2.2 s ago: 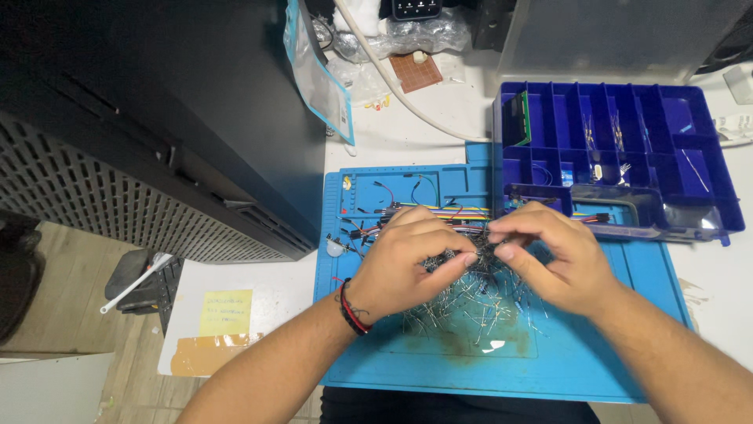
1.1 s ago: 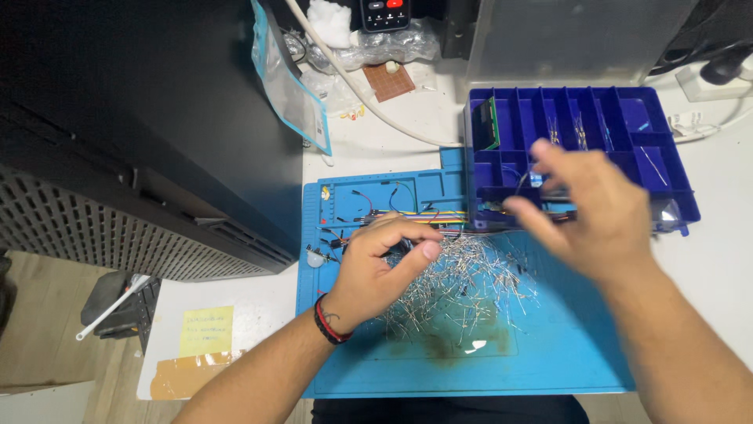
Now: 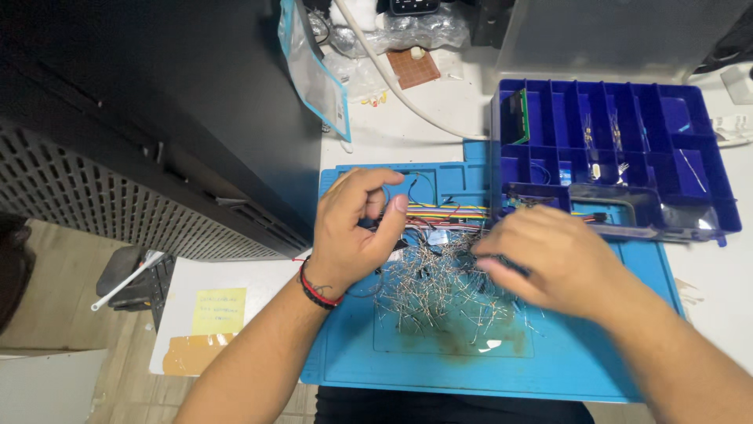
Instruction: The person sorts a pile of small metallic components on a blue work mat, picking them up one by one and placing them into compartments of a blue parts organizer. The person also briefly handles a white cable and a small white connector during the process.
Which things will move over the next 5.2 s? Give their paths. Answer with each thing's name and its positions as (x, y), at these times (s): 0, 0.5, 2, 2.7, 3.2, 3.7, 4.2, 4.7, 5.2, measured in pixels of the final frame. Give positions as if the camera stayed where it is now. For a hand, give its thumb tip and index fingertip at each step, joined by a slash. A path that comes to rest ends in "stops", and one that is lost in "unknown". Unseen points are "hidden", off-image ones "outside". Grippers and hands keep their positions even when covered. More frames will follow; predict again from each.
white jumper wire: hidden hidden hidden hidden (462, 239) (561, 237) (527, 247) (524, 284) (480, 185)
left hand: (400, 199)/(401, 182) (416, 229)/(410, 220) (415, 239)/(417, 235) (417, 270)/(429, 243) (429, 260)/(427, 250) (423, 259)/(420, 251) (483, 285)/(488, 258) (490, 283)/(495, 270) (398, 215)/(430, 218)
right hand: (479, 265)/(479, 254) (443, 306)/(431, 279) (421, 274)/(429, 271) (432, 261)/(426, 259) (507, 217)/(503, 211) (620, 227)/(619, 215) (561, 249)/(585, 254) (535, 301)/(565, 309) (557, 178)/(575, 199)

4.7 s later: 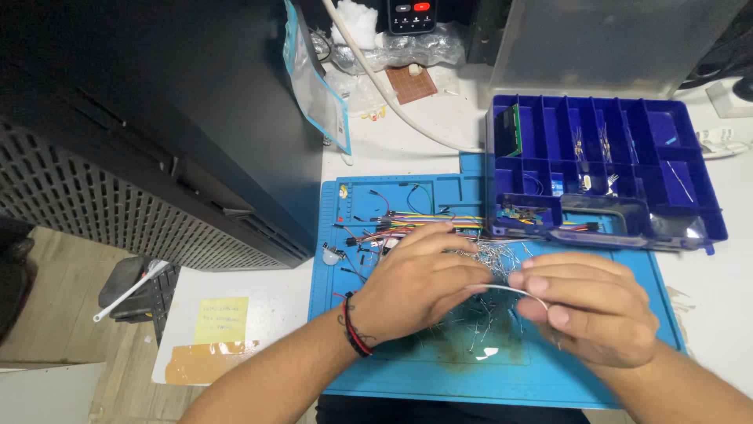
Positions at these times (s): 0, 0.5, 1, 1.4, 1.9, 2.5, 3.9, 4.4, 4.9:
white jumper wire: (515, 290) (472, 196) (434, 278) (497, 280) (459, 252) (464, 269) (469, 256) (465, 253) (459, 245)
left hand: (483, 289)/(489, 277) (394, 225)/(425, 227) (426, 227)/(444, 208) (481, 314)/(496, 322) (456, 252)/(473, 233) (463, 278)/(483, 274) (466, 264)/(470, 247) (456, 254)/(462, 239) (456, 246)/(460, 226)
right hand: (526, 306)/(553, 313) (546, 189)/(563, 209) (458, 340)/(468, 342) (519, 236)/(543, 246) (468, 275)/(468, 287) (470, 264)/(467, 263) (473, 254)/(477, 254) (468, 259)/(466, 240) (465, 252)/(462, 237)

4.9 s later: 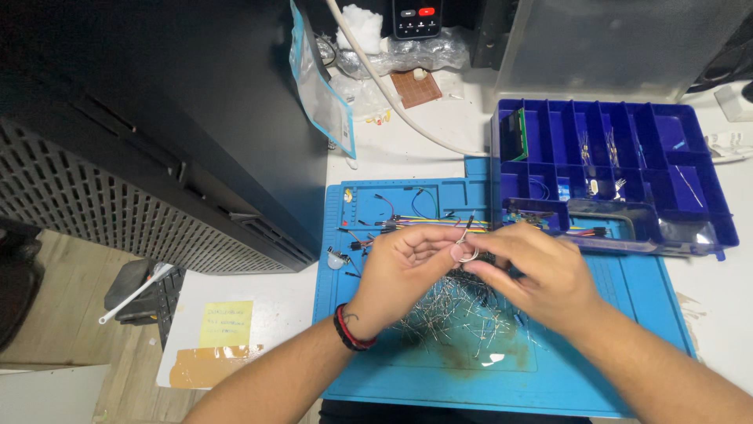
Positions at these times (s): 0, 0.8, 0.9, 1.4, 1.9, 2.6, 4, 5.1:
white jumper wire: (466, 250) (471, 257) (470, 254) (472, 249) (478, 256) (475, 254) hidden (540, 190)
left hand: (463, 250)/(467, 230) (467, 256)/(469, 240) (464, 254)/(466, 238) (465, 252)/(469, 238) (465, 257)/(476, 247) (467, 259)/(475, 242) (445, 239)/(450, 231) (395, 253)/(379, 252)
right hand: (472, 256)/(469, 241) (483, 253)/(477, 237) (476, 262)/(474, 237) (484, 258)/(478, 246) (476, 263)/(482, 249) (487, 247)/(483, 248) (551, 195)/(539, 177) (493, 235)/(500, 239)

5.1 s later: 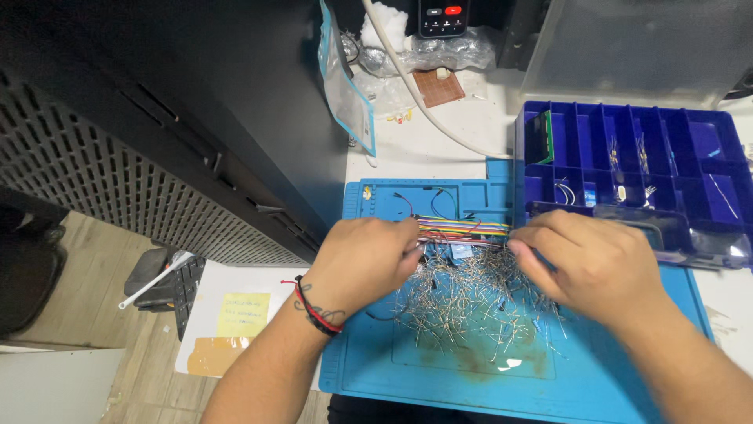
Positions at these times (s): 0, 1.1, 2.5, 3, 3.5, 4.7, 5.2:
brown jumper wire: (381, 317) (389, 316) (499, 256) (506, 276) (465, 245) (483, 254) (485, 251)
left hand: (413, 252)/(398, 250) (429, 226)/(426, 223) (480, 267)/(488, 258) (507, 299)/(515, 293) (454, 231)/(463, 217) (472, 246)/(484, 239) (482, 268)/(489, 258)
right hand: (517, 238)/(523, 241) (465, 304)/(427, 291) (525, 237)/(521, 237) (504, 247)/(495, 248) (479, 277)/(473, 275) (497, 278)/(494, 270) (502, 266)/(488, 247)

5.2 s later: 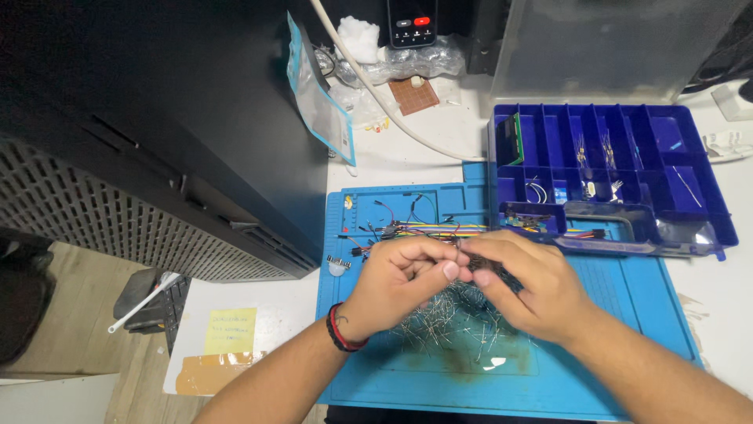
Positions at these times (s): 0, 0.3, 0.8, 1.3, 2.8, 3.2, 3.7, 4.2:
brown jumper wire: (459, 253) (440, 257) (479, 265) (460, 254) (472, 259) (470, 256) (474, 267) (483, 270)
left hand: (456, 270)/(463, 260) (428, 241)/(441, 227) (466, 277)/(487, 266) (453, 266)/(460, 252) (457, 264)/(470, 259) (461, 259)/(466, 255) (462, 268)/(466, 262) (468, 267)/(480, 259)
right hand: (475, 267)/(460, 250) (458, 280)/(448, 279) (490, 262)/(482, 260) (464, 267)/(464, 272) (485, 254)/(480, 252) (484, 247)/(474, 248) (483, 269)/(488, 255) (476, 278)/(486, 263)

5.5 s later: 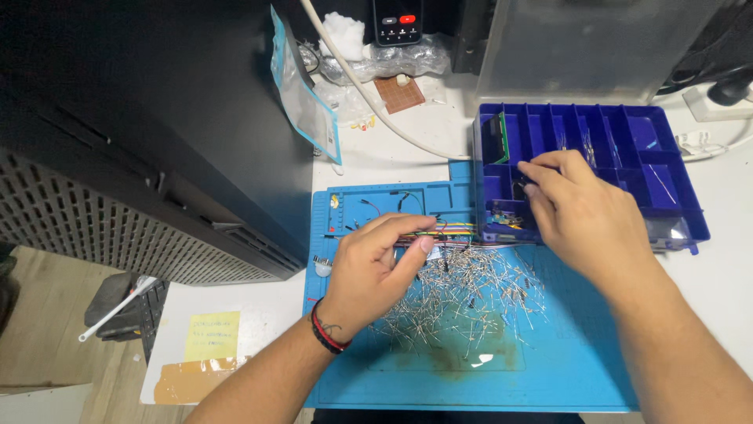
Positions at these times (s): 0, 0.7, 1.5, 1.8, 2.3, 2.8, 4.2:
left hand: (428, 242)/(433, 223) (398, 222)/(404, 207) (450, 282)/(428, 295) (441, 280)/(428, 281) (429, 268)/(423, 281) (428, 278)/(422, 279) (448, 264)/(452, 261)
right hand: (532, 192)/(525, 166) (506, 210)/(520, 185) (486, 290)/(473, 284) (470, 289)/(473, 288) (474, 283)/(469, 281) (468, 295)/(475, 298) (468, 265)/(466, 263)

